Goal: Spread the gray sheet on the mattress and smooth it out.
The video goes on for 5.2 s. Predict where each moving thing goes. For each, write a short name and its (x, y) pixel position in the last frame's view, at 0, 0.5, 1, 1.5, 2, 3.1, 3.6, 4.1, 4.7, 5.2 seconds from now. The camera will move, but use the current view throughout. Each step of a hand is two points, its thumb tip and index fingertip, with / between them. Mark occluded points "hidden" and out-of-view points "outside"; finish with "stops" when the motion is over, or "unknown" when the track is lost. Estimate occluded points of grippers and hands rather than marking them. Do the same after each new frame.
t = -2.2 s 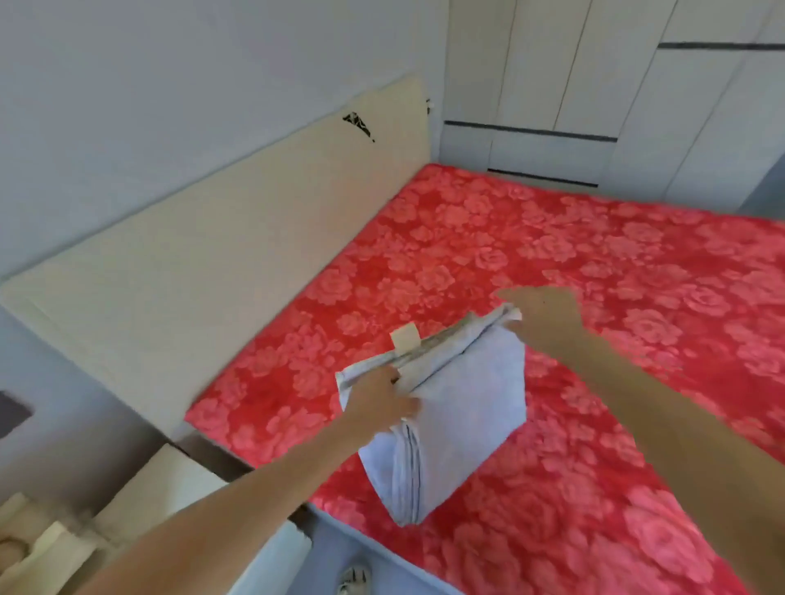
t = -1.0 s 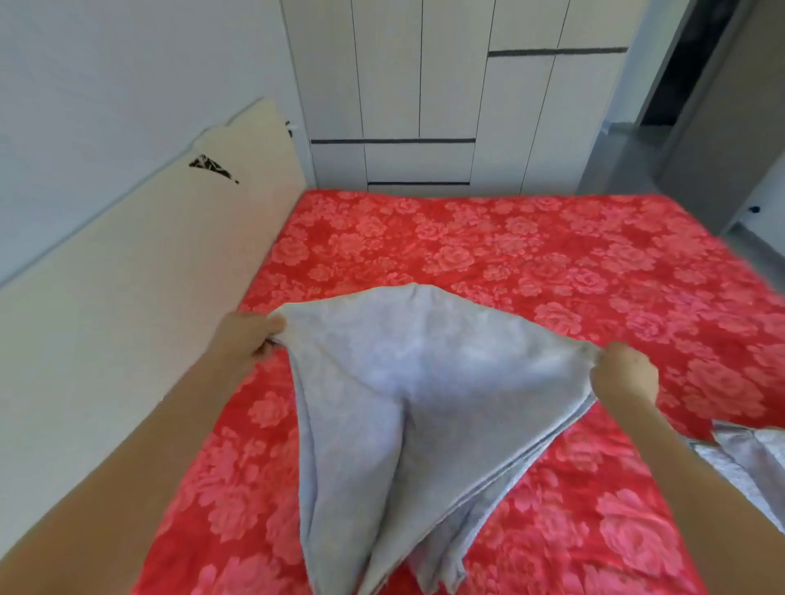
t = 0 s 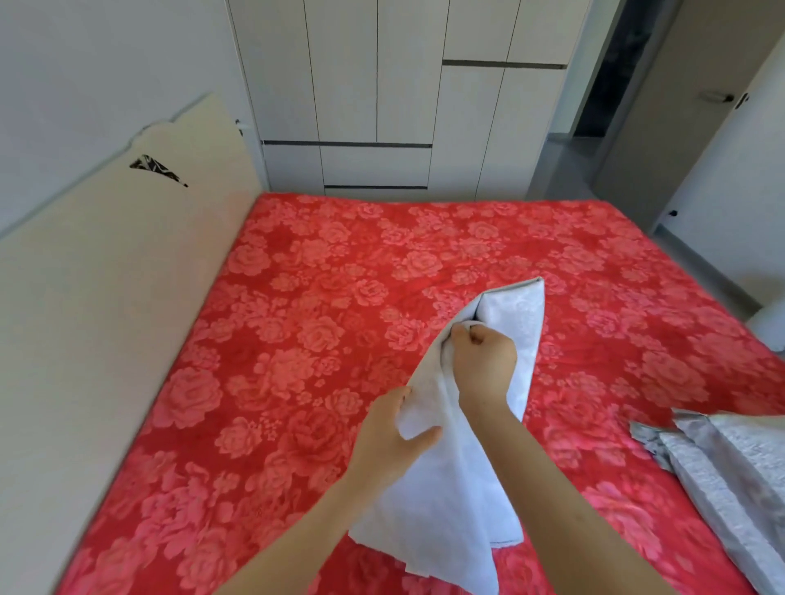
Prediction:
gray patterned bed sheet: (451, 448) (474, 431) (448, 347) (399, 414) (405, 438) (466, 365) (436, 314) (483, 355) (452, 411) (473, 418)
left hand: (440, 427)/(415, 387) (442, 390)/(438, 403) (381, 199)/(374, 216) (405, 250)/(409, 238) (381, 262)/(382, 270) (314, 346)/(298, 369) (482, 88)/(420, 65) (417, 294)/(407, 312) (469, 215)/(468, 225) (458, 388)/(442, 368)
right hand: (462, 332)/(469, 356) (492, 316)/(506, 338) (639, 309)/(650, 296) (385, 353)/(437, 319) (412, 432)/(415, 373) (611, 141)/(591, 141) (499, 177)/(535, 62) (564, 163)/(577, 189) (487, 298)/(504, 342) (516, 220)/(526, 265)

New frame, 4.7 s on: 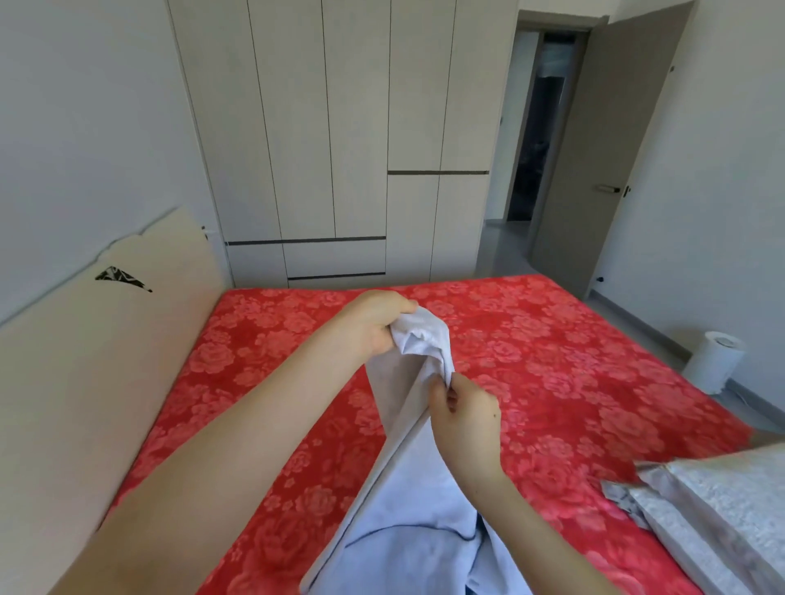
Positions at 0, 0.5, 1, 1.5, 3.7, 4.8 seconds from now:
gray patterned bed sheet: (417, 485) (440, 490) (457, 337) (375, 354) (466, 476) (469, 494)
left hand: (413, 308)/(414, 314) (424, 462)/(408, 445) (356, 387)/(346, 398) (300, 397)/(285, 392) (399, 571)/(393, 559) outside
right hand: (435, 375)/(452, 412) (451, 308)/(464, 344) (477, 124)/(488, 134) (362, 250)/(359, 232) (708, 541)/(717, 506) unknown

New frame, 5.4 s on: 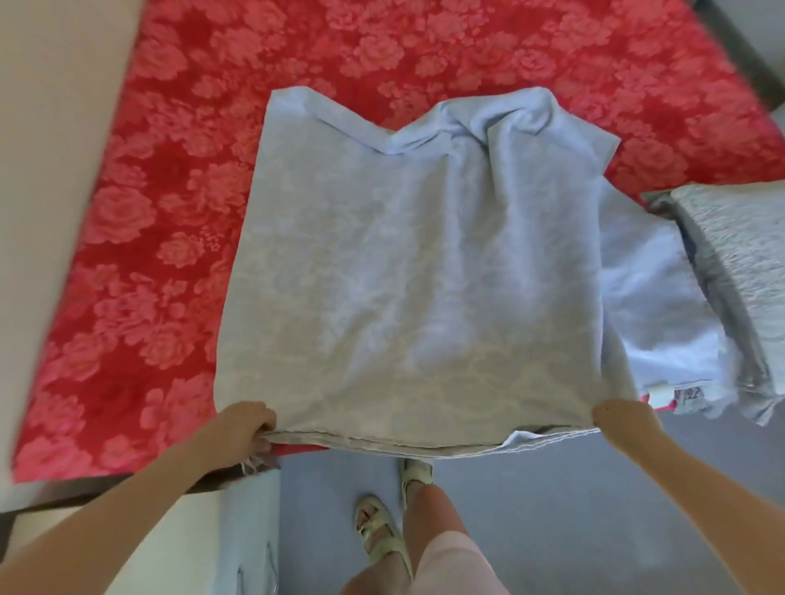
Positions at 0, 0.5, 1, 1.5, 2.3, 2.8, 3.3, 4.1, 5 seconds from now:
gray patterned bed sheet: (429, 288) (457, 240) (471, 239) (480, 285) (523, 396) (500, 257) (459, 165) (393, 123) outside
left hand: (274, 438)/(270, 434) (261, 380)/(263, 362) (286, 376)/(265, 355) (234, 382)/(232, 384) outside (56, 87)/(79, 100) outside (286, 92)/(285, 104) outside
right hand: (606, 416)/(591, 417) (613, 285)/(616, 299) (659, 280)/(688, 273) (680, 306)/(713, 326) outside outside outside (471, 71)/(478, 68) outside

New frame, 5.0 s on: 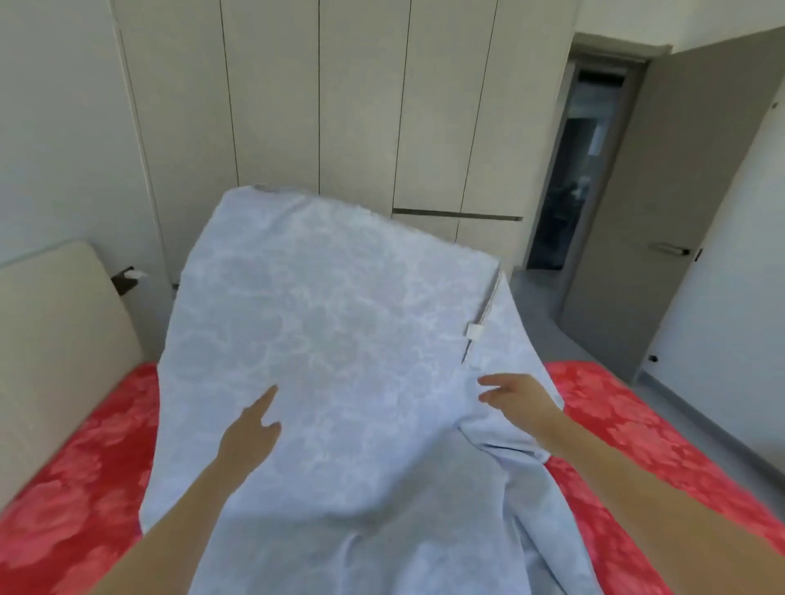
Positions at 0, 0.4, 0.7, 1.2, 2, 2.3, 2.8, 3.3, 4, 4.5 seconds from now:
gray patterned bed sheet: (356, 405) outside outside outside outside outside outside outside outside outside
left hand: (277, 417)/(275, 381) outside/(352, 560) outside unknown
right hand: (489, 400)/(477, 385) outside unknown

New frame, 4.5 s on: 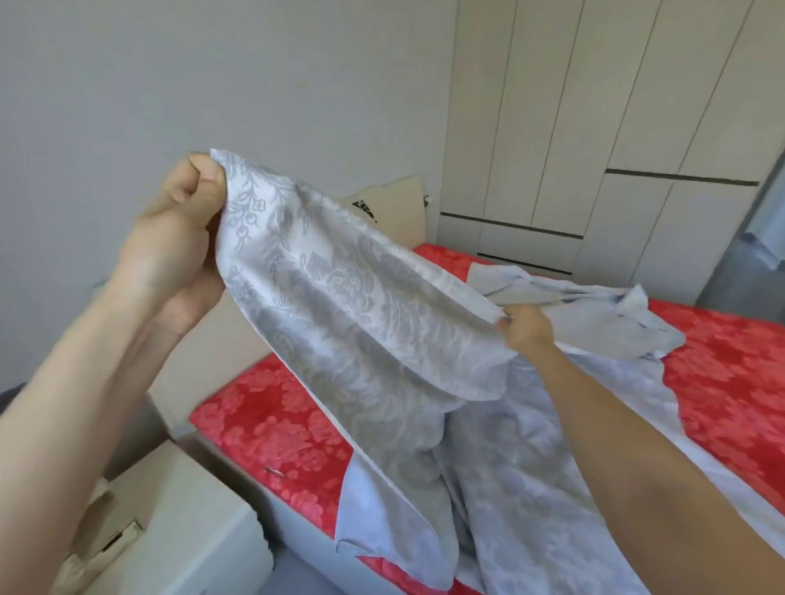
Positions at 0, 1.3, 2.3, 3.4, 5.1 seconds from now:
gray patterned bed sheet: (460, 399) (281, 395) (293, 410) (335, 410) (466, 455)
left hand: (230, 178)/(226, 193) (112, 403)/(106, 408) (195, 431)/(199, 437) (301, 485)/(301, 484) (414, 534)/(406, 531)
right hand: (501, 320)/(502, 324) (274, 294)/(277, 297) (257, 477)/(263, 472) (402, 529)/(435, 525) outside

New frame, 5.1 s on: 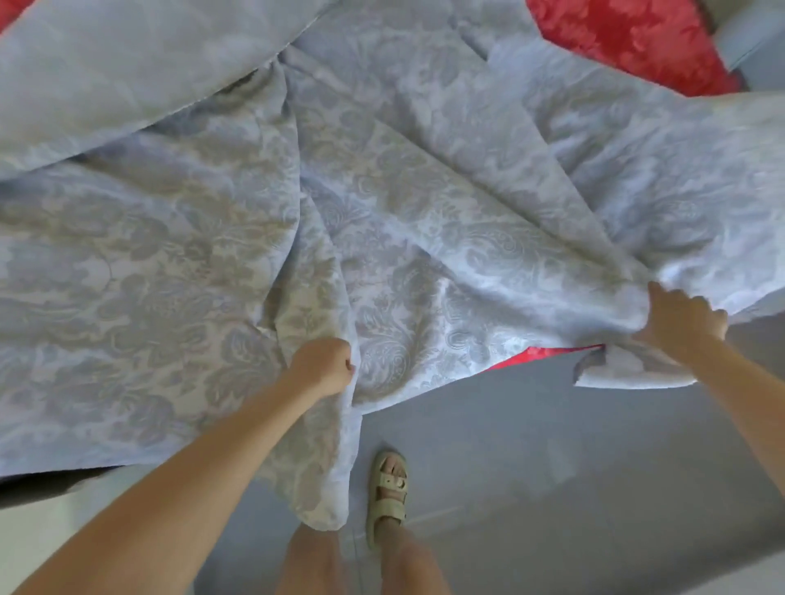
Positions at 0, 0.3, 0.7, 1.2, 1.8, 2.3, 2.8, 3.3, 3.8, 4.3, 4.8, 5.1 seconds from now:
gray patterned bed sheet: (356, 221) (397, 203) (479, 186) (522, 154) (504, 140) (482, 118) outside stops
left hand: (343, 361)/(335, 373) (427, 309)/(408, 315) (480, 223)/(453, 246) (545, 197)/(561, 206) (764, 168)/(772, 172) outside outside outside outside outside outside outside
right hand: (633, 328)/(661, 292) (533, 275)/(579, 232) (615, 246)/(631, 227) outside outside outside outside outside outside outside outside outside

